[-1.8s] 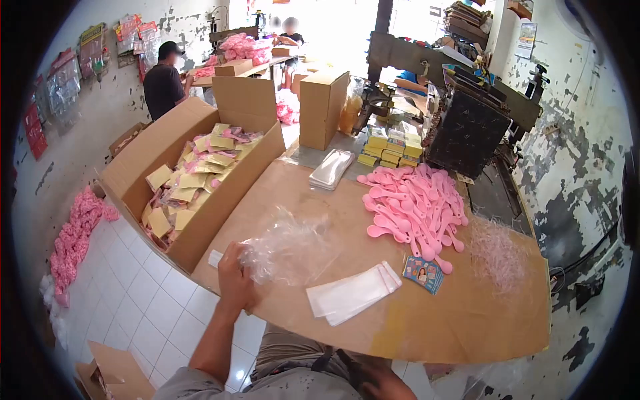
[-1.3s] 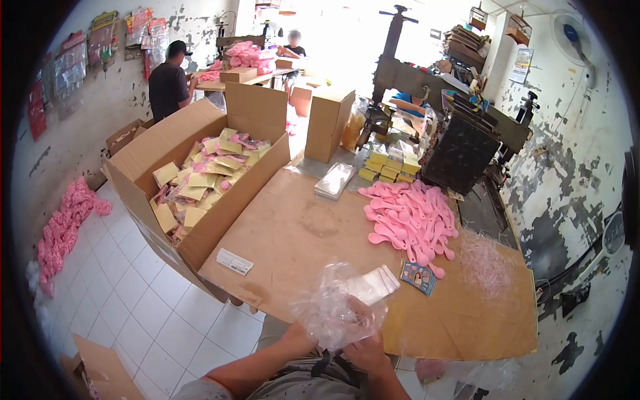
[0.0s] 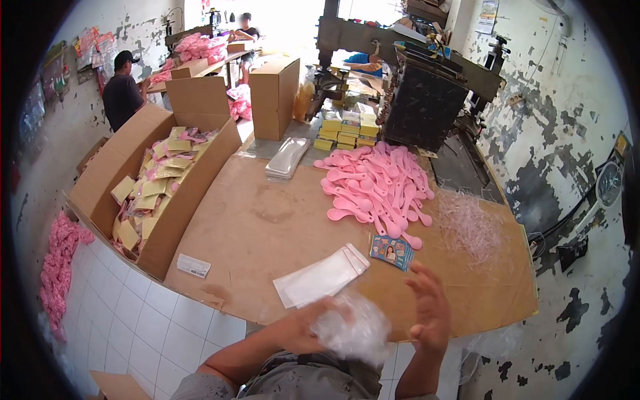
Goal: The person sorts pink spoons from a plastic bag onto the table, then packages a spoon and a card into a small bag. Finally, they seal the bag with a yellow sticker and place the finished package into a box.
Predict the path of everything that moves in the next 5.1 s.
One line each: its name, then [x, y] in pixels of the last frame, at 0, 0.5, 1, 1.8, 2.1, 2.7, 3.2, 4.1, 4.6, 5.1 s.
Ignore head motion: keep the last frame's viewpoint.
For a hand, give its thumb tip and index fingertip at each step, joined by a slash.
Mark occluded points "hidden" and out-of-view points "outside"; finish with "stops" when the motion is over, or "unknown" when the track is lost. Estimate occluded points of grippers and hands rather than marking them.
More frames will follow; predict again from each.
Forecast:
large clear plastic bag: [352, 326] [410, 335] [508, 365] [509, 338] hidden hidden hidden hidden hidden hidden
left hand: [336, 349]/[348, 317] [390, 344]/[406, 315] [494, 374]/[498, 360] [504, 343]/[500, 344] [511, 341]/[508, 342] [508, 331]/[505, 332] [509, 338]/[505, 339] [494, 359]/[503, 333] [488, 356]/[497, 328] outside
right hand: [415, 327]/[401, 286] [429, 332]/[433, 328] [493, 371]/[514, 357] [506, 347]/[510, 335] [484, 338]/[483, 329] [499, 330]/[499, 321] [482, 343]/[476, 336] [482, 348]/[475, 343] [514, 341]/[510, 337] unknown

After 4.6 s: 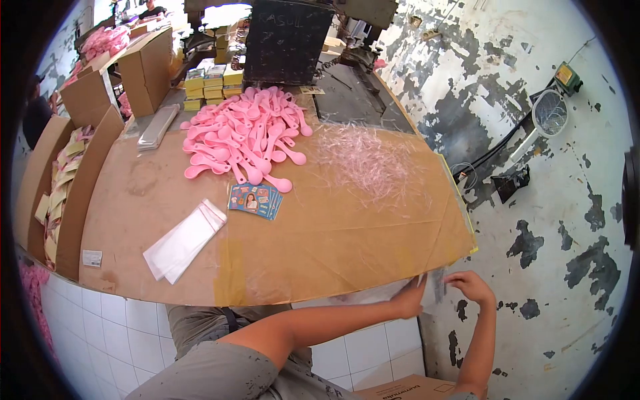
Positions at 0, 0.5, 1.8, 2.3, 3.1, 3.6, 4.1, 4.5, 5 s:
small clear plastic bag: hidden hidden hidden [173, 236] [174, 232] [168, 231] [164, 222] [170, 231] [170, 234]
blue printed card with yellow back: [250, 199] [250, 199] [250, 199] [250, 199] [253, 188] [207, 212] [227, 188] [212, 196] [212, 219]
right hand: [451, 286]/[445, 281] outside outside/[377, 390] [256, 199]/[265, 183] [255, 196]/[257, 174] [211, 217]/[204, 203] [220, 202]/[220, 186] [210, 211]/[208, 179] [219, 226]/[199, 202]

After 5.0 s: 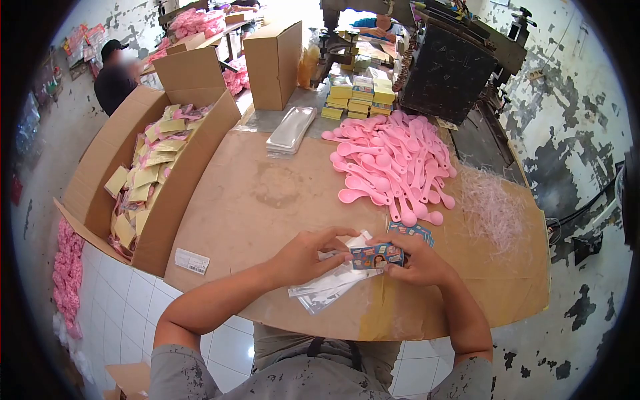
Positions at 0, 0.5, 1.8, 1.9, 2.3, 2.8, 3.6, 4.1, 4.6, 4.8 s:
small clear plastic bag: [335, 270] [341, 264] [333, 259] [333, 265] [334, 270] [329, 269] [341, 258] [331, 276] [336, 263] [342, 264]
blue printed card with yellow back: [376, 256] [359, 248] [334, 259] [335, 265] [330, 275] [324, 275] [333, 277] [329, 292] [337, 270] [343, 271]
pink plastic spoon: [404, 206] [404, 206] [391, 209] [384, 216] [380, 239] [360, 236] [343, 249] stops
thin adhesive backing strip: hidden hidden hidden hidden hidden hidden hidden [338, 224] [497, 199] hidden
left hand: [347, 259]/[355, 233] [348, 252]/[354, 225] [341, 238]/[348, 222] [345, 242]/[351, 227] [345, 249]/[354, 243] [343, 242]/[353, 239] [342, 264]/[357, 230] [341, 259]/[347, 223] [335, 240]/[346, 214] [336, 237]/[346, 216]
right hand: [389, 268]/[373, 241] [384, 243]/[386, 229] [398, 209]/[396, 185] [387, 221]/[388, 197] [383, 246]/[390, 234] [396, 221]/[374, 183] [368, 235]/[366, 221] [352, 237]/[346, 221] [502, 205]/[501, 200] [520, 213]/[521, 195]

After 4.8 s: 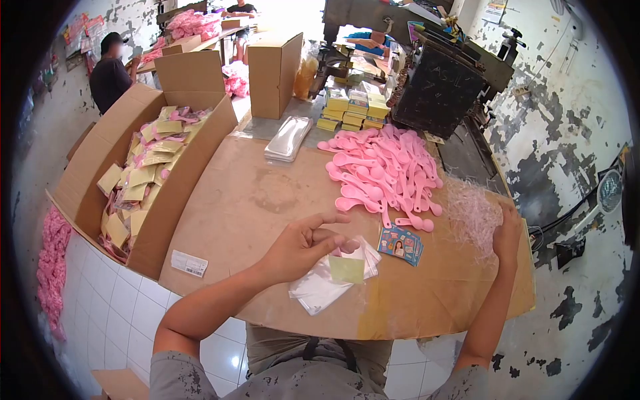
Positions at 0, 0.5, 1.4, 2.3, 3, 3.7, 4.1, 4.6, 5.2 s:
small clear plastic bag: [347, 263] [348, 260] [355, 266] [352, 245] hidden hidden hidden hidden hidden
blue printed card with yellow back: [347, 270] [349, 263] [355, 273] [352, 253] hidden hidden hidden hidden hidden
pink plastic spoon: [349, 251] hidden hidden [340, 237] hidden hidden hidden hidden hidden
blue printed card with yellow back: [398, 244] [398, 244] [398, 244] [398, 244] [398, 244] [398, 244] [398, 244] [405, 237] [379, 229]
left hand: [341, 239]/[348, 220] [342, 240]/[349, 229] [340, 245]/[348, 237] [341, 243]/[344, 229] [330, 233]/[327, 210] [335, 255]/[336, 246] [335, 250]/[338, 241] [337, 252]/[340, 241] [334, 236]/[334, 219]
right hand: [503, 219]/[504, 203] [363, 248]/[359, 239] [372, 246]/[370, 239] [369, 250]/[365, 241] [493, 222]/[497, 206] [489, 210]/[494, 194] [415, 249]/[415, 233] [414, 245]/[414, 235] [388, 229]/[387, 214]

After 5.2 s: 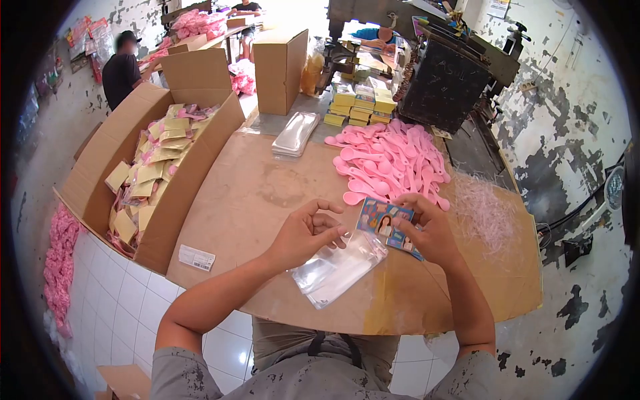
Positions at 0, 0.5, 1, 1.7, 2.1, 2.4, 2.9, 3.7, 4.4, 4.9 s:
small clear plastic bag: [335, 260] [338, 263] [336, 260] [336, 265] [340, 265] [334, 272] [349, 254] [341, 263] [350, 254] [352, 251]
blue printed card with yellow back: [385, 222] [359, 240] [338, 256] [339, 262] [340, 266] [333, 277] [358, 265] [344, 273] [350, 258] [351, 254]
pink plastic spoon: hidden hidden hidden [368, 219] [345, 254] [329, 273] [351, 247] [350, 242] [350, 238] [353, 234]
thin adhesive backing strip: hidden hidden hidden hidden hidden hidden [357, 227] [413, 203] hidden hidden
left hand: [341, 229]/[340, 213] [348, 249]/[353, 218] [347, 241]/[353, 219] [348, 246]/[356, 235] [348, 238]/[355, 232] [350, 247]/[362, 231] [352, 252]/[361, 225] [346, 249]/[354, 228] [347, 235]/[352, 225] [343, 233]/[351, 225]
right hand: [395, 222]/[394, 208] [368, 231]/[366, 220] [413, 201]/[415, 193] [371, 214]/[381, 183] [368, 228]/[366, 210] [363, 246]/[353, 238] [369, 232]/[364, 219] [415, 207]/[416, 210] [428, 226]/[426, 209] [371, 234]/[365, 226]

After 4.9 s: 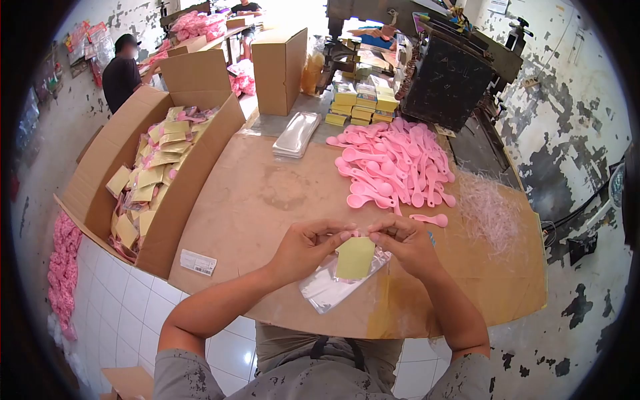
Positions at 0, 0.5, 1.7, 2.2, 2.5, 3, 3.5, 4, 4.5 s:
small clear plastic bag: [354, 255] [361, 257] [177, 127] hidden hidden hidden hidden hidden hidden
blue printed card with yellow back: [354, 258] [361, 261] [172, 128] hidden hidden hidden hidden hidden hidden
pink plastic spoon: [355, 238] hidden [178, 124] hidden hidden hidden hidden hidden hidden
blue printed card with yellow back: [412, 245] [412, 245] [412, 245] [420, 239] [411, 227] [394, 232] [381, 252] [358, 250] [360, 260]
pink plastic spoon: [429, 219] [429, 219] [429, 219] [429, 219] [429, 219] [429, 219] [429, 219] [428, 216] [399, 227]
left hand: [345, 237]/[353, 228] [342, 240]/[355, 234] [235, 153]/[242, 138] [352, 250]/[345, 233] [349, 242]/[349, 233] [351, 233]/[352, 223] [363, 256]/[371, 231] [358, 240]/[361, 219] [366, 251]/[371, 235]
right hand: [374, 238]/[368, 229] [383, 240]/[377, 234] [421, 239]/[423, 224] [422, 238]/[426, 228] [416, 233]/[417, 225] [397, 241]/[395, 228] [380, 249]/[376, 234] [423, 222]/[420, 212] [407, 222]/[415, 195]

